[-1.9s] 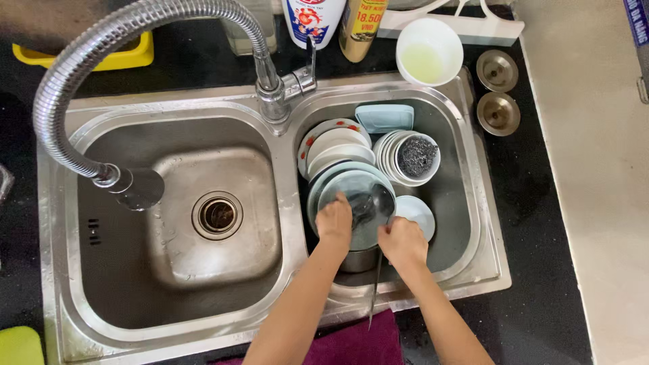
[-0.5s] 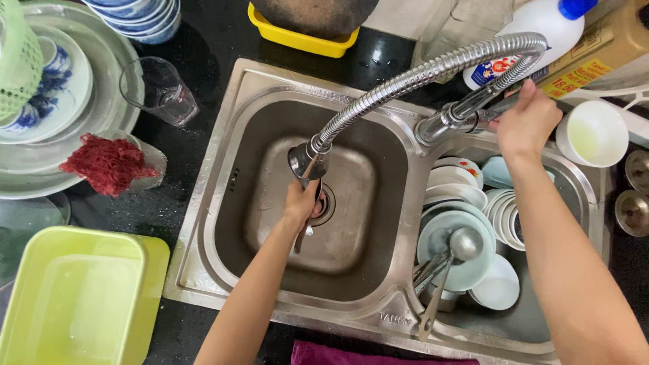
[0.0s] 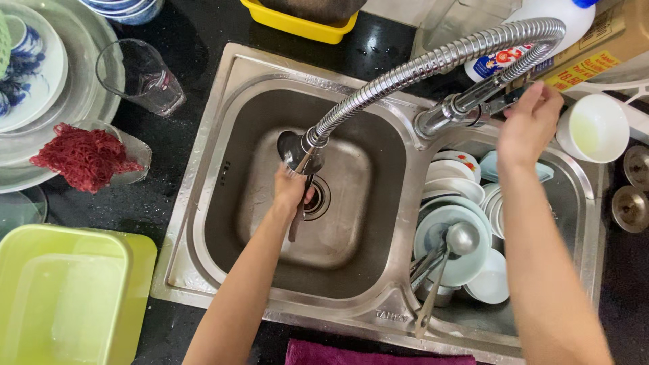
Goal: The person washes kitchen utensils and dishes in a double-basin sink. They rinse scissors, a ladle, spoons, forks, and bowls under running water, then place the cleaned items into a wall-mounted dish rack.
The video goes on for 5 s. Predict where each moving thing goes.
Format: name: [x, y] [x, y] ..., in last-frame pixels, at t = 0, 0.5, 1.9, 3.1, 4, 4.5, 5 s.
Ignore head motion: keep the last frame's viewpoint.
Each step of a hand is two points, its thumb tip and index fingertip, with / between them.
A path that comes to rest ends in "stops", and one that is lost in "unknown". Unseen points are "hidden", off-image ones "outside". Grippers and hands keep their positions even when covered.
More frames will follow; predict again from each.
bunch of black spoons: [298, 182] [291, 183] [282, 188] [272, 179] [282, 175] [317, 183] [295, 188]
chrome faucet lever: [504, 102] [502, 86] stops
left hand: [308, 169]/[306, 164] [308, 180]/[306, 173] [265, 168]/[281, 187] [282, 155]/[266, 159] [286, 158]/[281, 166] [298, 167]/[294, 161] [280, 158]/[284, 157]
right hand: [542, 83]/[537, 87] [303, 174]/[302, 179] [290, 164]/[291, 167] [295, 165]/[293, 174] [306, 167]/[303, 173] [325, 163]/[325, 164] [306, 173]/[305, 165]

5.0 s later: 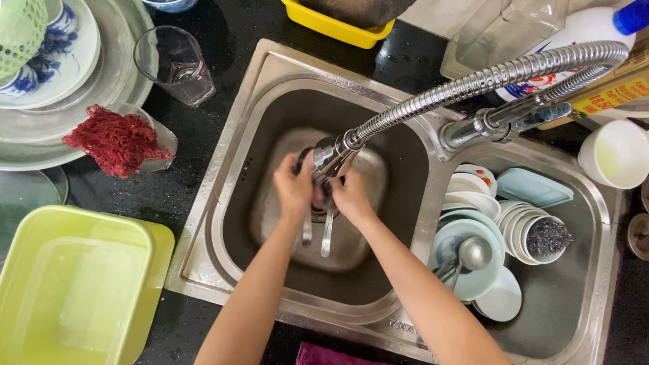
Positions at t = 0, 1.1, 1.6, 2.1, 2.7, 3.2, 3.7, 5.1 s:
bunch of black spoons: [320, 189] [312, 183] [316, 179] [323, 174] [312, 176] [311, 153] [349, 195] [413, 338]
chrome faucet lever: [547, 115] [547, 115] [547, 115] [547, 115] [547, 115] [547, 115] [541, 116] outside
left hand: [312, 156]/[315, 156] [325, 170]/[325, 183] [330, 174]/[309, 158] [332, 176]/[321, 170] [316, 180]/[313, 197] [317, 173]/[318, 160] [340, 207]/[340, 192] outside
right hand: [333, 174]/[332, 166] [325, 158]/[326, 161] [325, 153]/[323, 141] [328, 156]/[333, 155] [328, 163]/[332, 155] [470, 151]/[473, 150] [565, 119]/[560, 100] outside

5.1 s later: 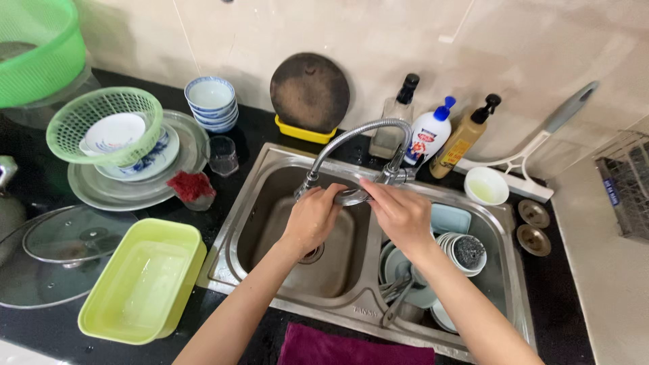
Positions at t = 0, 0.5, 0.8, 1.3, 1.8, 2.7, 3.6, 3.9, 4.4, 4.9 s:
bunch of black spoons: [347, 196] [353, 208] [352, 211] [437, 126] hidden outside outside outside outside hidden
left hand: [338, 204]/[343, 188] [356, 223]/[353, 223] [349, 229]/[351, 228] [374, 179]/[363, 128] unknown
right hand: [370, 199]/[364, 179] [365, 213]/[371, 199] [361, 228]/[359, 211] [493, 156]/[483, 112] unknown

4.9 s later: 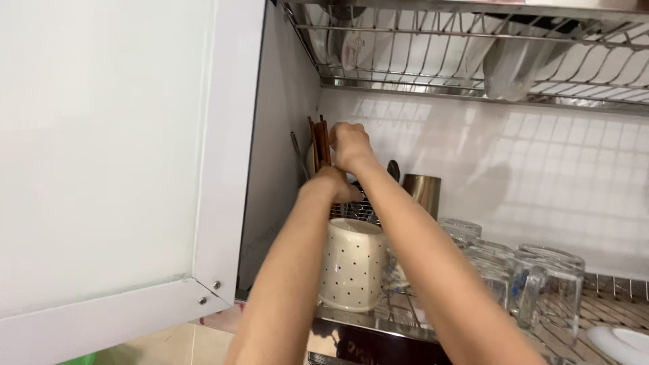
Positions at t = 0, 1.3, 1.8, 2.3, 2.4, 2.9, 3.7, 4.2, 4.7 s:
left hand: [359, 200]/[339, 175] outside outside outside outside outside outside outside outside
right hand: [342, 154]/[334, 139] outside outside outside outside outside outside outside outside

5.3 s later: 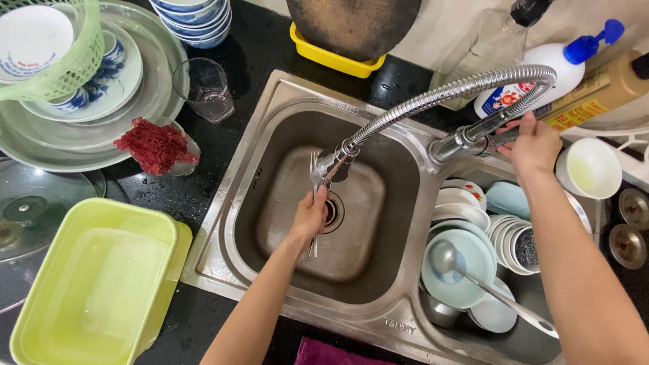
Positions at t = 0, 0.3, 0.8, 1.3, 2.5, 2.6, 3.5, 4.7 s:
bunch of steel spoons and forks: [315, 205] [313, 202] [310, 198] [311, 200] [299, 195] [299, 195] [286, 194] [311, 199]
chrome faucet lever: [507, 136] [507, 135] [505, 116] stops
left hand: [323, 188]/[330, 201] [326, 190]/[327, 198] [317, 183]/[322, 197] [317, 188]/[320, 199] [301, 182]/[308, 189] [300, 181]/[307, 190] [288, 186]/[295, 195] [302, 188]/[311, 194]
right hand: [528, 112]/[508, 127] [535, 116]/[524, 121] [321, 174]/[316, 181] [332, 160]/[336, 158] [323, 158]/[330, 153] [321, 158]/[322, 158] [321, 166]/[324, 170] [322, 151]/[319, 155]

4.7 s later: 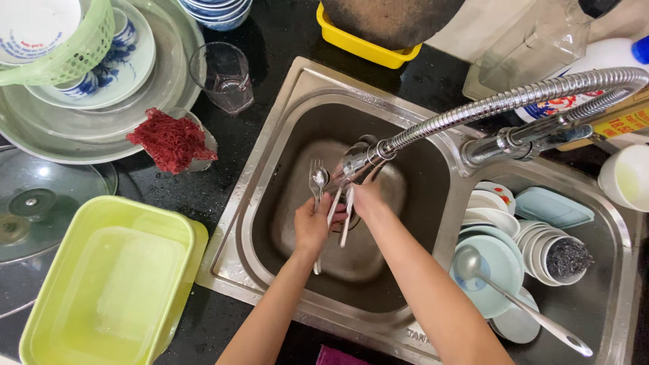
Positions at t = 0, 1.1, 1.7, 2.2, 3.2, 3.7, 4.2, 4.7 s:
bunch of steel spoons and forks: [333, 206] [336, 207] [339, 207] [344, 202] [349, 199] [344, 202] [362, 205] [399, 189]
left hand: [325, 195]/[333, 201] [329, 189]/[331, 198] [316, 187]/[322, 192] [323, 187]/[328, 196] [340, 188]/[343, 200] [316, 185]/[322, 193] [343, 175]/[341, 185] [363, 187]/[360, 183]
right hand: [347, 155]/[343, 159] [343, 170]/[342, 182] [356, 160]/[347, 169] [348, 161]/[348, 166] [363, 158]/[356, 161] [344, 160]/[339, 160] [366, 168]/[366, 181] [395, 157]/[400, 162]

